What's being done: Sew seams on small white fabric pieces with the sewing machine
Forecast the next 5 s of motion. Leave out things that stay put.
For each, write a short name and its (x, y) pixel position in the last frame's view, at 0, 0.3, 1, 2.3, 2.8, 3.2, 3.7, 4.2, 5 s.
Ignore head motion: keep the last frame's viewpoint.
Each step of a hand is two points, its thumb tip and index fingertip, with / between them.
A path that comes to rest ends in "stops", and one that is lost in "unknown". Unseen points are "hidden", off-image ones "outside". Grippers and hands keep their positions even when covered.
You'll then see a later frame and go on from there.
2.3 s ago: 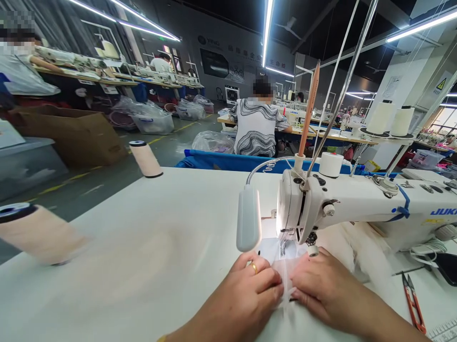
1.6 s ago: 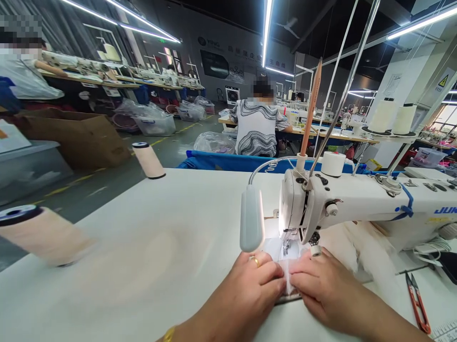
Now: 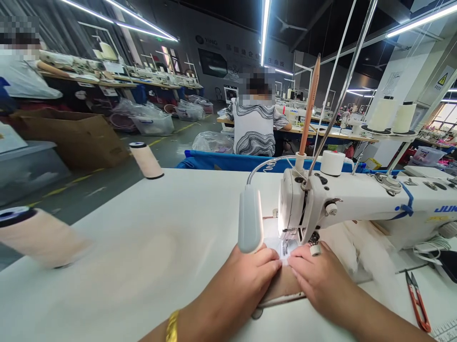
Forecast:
sheer white fabric piece: (284, 255) (285, 250) (270, 278) (254, 287) (270, 283) (273, 283) (270, 280) (273, 284) (277, 289)
left hand: (268, 269)/(282, 277) (271, 259)/(284, 263) (262, 296)/(255, 313) (244, 256)/(246, 276) (253, 280)/(241, 292) (279, 276)/(259, 280) (272, 277)/(262, 277) (290, 280)/(267, 301) (287, 280)/(272, 286)
right hand: (299, 268)/(293, 275) (295, 264)/(287, 252) (287, 293)/(269, 284) (290, 302)/(267, 293) (294, 296)/(289, 306) (269, 309)/(282, 292) (279, 288)/(285, 295) (277, 291)/(282, 282) (286, 280)/(291, 289)

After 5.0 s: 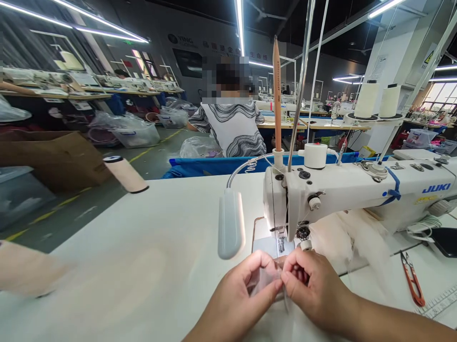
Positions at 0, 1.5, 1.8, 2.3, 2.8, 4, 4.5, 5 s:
sheer white fabric piece: (274, 287) (284, 276) (283, 276) (281, 278) (276, 261) (281, 269) (283, 270) (283, 263)
left hand: (283, 277)/(270, 284) (273, 269)/(284, 271) (273, 266)/(284, 266) (287, 315)/(279, 288) unknown
right hand: (283, 278)/(288, 285) (298, 263)/(292, 268) (298, 260)/(292, 267) (298, 272)/(286, 273) (290, 257)/(285, 266) (299, 272)/(298, 285) (301, 272)/(296, 282) (301, 260)/(295, 271)

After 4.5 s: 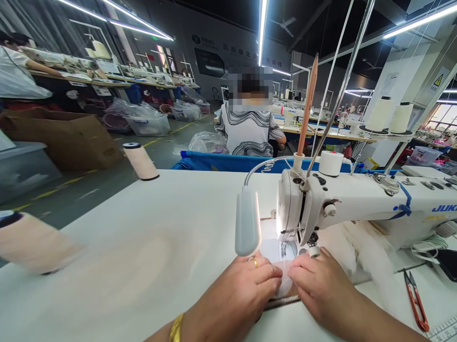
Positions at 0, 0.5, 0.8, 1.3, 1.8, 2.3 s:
sheer white fabric piece: (284, 276) (284, 268) (283, 266) (280, 281) (285, 278) (285, 273)
right hand: (301, 279)/(296, 289) (302, 267)/(296, 277) (301, 265)/(288, 264) (292, 281)/(284, 285) (299, 284)/(288, 287) (302, 282)/(291, 286)

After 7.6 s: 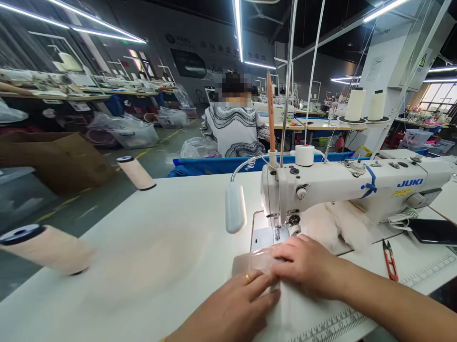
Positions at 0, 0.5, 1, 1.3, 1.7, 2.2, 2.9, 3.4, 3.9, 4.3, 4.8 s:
sheer white fabric piece: (283, 290) (274, 279) (271, 269) (270, 269) (268, 270) (269, 270) (272, 268) (272, 268) (270, 270) stops
left hand: (257, 317)/(279, 309) (261, 267)/(258, 277) (273, 256)/(261, 271) (275, 258)/(266, 273) (273, 258)/(264, 266) (276, 257)/(270, 265) (276, 256)/(274, 269) (276, 256)/(275, 265) (277, 258)/(271, 262) (279, 257)/(269, 268) (277, 260)/(262, 269)
right hand: (279, 273)/(277, 275) (280, 281)/(278, 274) (280, 259)/(279, 260) (272, 261)/(274, 264) (276, 259)/(277, 264) (279, 256)/(277, 264) (278, 257)/(278, 262) (279, 256)/(279, 262) (280, 257)/(279, 264) stops

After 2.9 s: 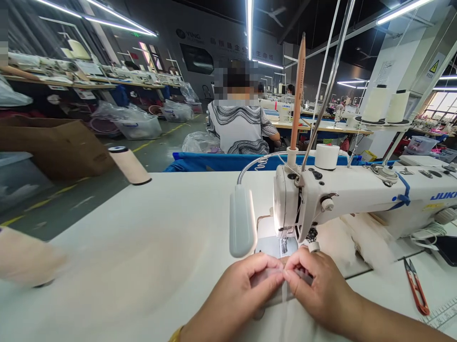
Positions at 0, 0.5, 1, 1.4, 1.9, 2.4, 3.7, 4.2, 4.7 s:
sheer white fabric piece: (281, 288) (281, 287) (278, 290) (280, 291) (280, 292) (281, 292) (289, 285) (290, 280) (287, 279)
left hand: (287, 274)/(283, 288) (287, 273)/(285, 284) (287, 275)/(279, 279) (289, 275)/(277, 286) (287, 278)/(270, 288) (285, 280)/(271, 290) (278, 278)/(285, 277) (279, 276)/(285, 274) (267, 300)/(273, 311)
right hand: (288, 273)/(288, 280) (289, 273)/(289, 280) (290, 273)/(289, 283) (290, 275)/(292, 285) (290, 276)/(292, 286) (291, 276)/(292, 285) (299, 262)/(292, 269) (299, 258)/(290, 257) (298, 288)/(301, 295)

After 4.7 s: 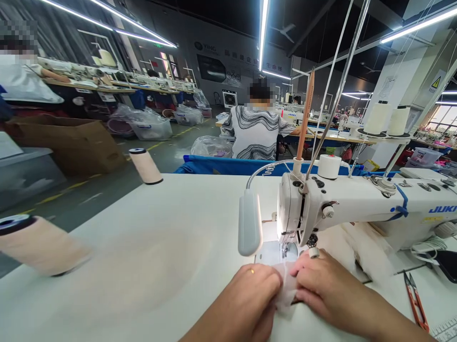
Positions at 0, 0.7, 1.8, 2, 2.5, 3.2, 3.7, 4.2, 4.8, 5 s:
sheer white fabric piece: (286, 285) (286, 260) (288, 282) (287, 276) (284, 258) (287, 279) (287, 279) (286, 276) (285, 270) (285, 267)
left hand: (266, 305)/(271, 317) (281, 261)/(277, 284) (275, 276)/(279, 292) (276, 272)/(281, 287) (274, 259)/(277, 275) (269, 286)/(282, 303) (266, 283)/(281, 295) (265, 284)/(276, 303) (267, 275)/(275, 292) (269, 267)/(272, 285)
right hand: (296, 295)/(299, 303) (304, 254)/(301, 264) (297, 293)/(309, 293) (295, 286)/(300, 287) (299, 254)/(293, 262) (299, 291)/(302, 300) (300, 286)/(296, 294) (299, 287)/(298, 297) (298, 278)/(294, 283) (298, 273)/(293, 276)

